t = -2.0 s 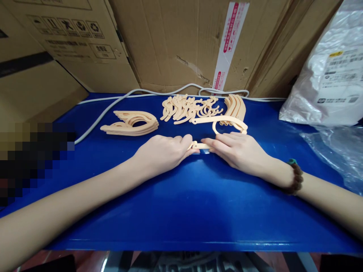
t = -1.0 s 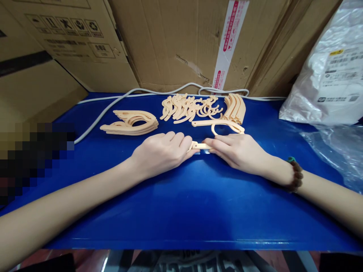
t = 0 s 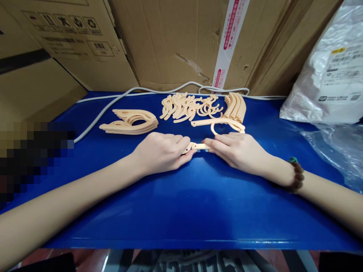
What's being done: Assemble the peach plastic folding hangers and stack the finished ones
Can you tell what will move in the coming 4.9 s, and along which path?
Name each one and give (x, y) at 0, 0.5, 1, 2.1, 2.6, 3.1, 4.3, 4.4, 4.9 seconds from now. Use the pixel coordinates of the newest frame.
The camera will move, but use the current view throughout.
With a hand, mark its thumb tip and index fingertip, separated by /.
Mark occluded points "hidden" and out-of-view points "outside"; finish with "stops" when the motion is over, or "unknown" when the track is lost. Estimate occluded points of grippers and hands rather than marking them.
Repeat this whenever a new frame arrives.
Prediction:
peach plastic folding hanger: (217, 134) (217, 133) (217, 133) (217, 133) (215, 134) (215, 128) (211, 138) (211, 137) (211, 134)
left hand: (194, 149)/(181, 149) (193, 149)/(181, 149) (193, 148)/(181, 148) (192, 149)/(182, 152) (195, 152)/(182, 152) (190, 142)/(178, 143) (183, 149)/(186, 149) (183, 146)/(187, 147) (183, 137)/(187, 142)
right hand: (211, 151)/(204, 142) (210, 151)/(204, 142) (211, 150)/(204, 141) (211, 151)/(204, 143) (211, 151)/(203, 142) (215, 141)/(209, 131) (219, 136)/(213, 130) (220, 135)/(214, 130) (222, 133)/(215, 127)

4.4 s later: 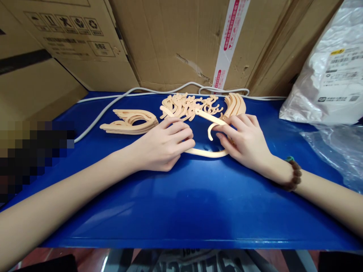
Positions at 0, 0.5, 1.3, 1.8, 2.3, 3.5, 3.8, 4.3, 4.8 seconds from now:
peach plastic folding hanger: (210, 138) (211, 134) (213, 133) (214, 133) (214, 135) (208, 137) (207, 141) (199, 151) (193, 153)
left hand: (183, 146)/(188, 147) (184, 137)/(187, 142) (184, 139)/(189, 141) (192, 153)/(188, 147) (193, 152)/(188, 150) (187, 144)/(190, 143) (187, 139)/(186, 138) (196, 148)/(192, 139) (191, 150)/(196, 143)
right hand: (220, 135)/(214, 130) (221, 133)/(215, 127) (223, 130)/(219, 128) (224, 129)/(220, 127) (224, 129)/(221, 125) (216, 138)/(213, 133) (212, 148)/(210, 139) (214, 155)/(202, 148) (212, 152)/(203, 146)

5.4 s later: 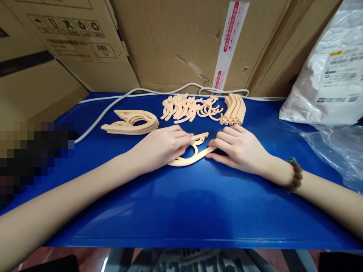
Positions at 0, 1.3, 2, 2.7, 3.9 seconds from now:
left hand: (189, 144)/(192, 145) (187, 139)/(185, 143) (186, 139)/(188, 141) (187, 141)/(189, 139) (186, 136)/(188, 136)
right hand: (208, 155)/(214, 148) (208, 154)/(214, 148) (209, 153)/(215, 148) (209, 153)/(215, 149) (210, 145)/(208, 138)

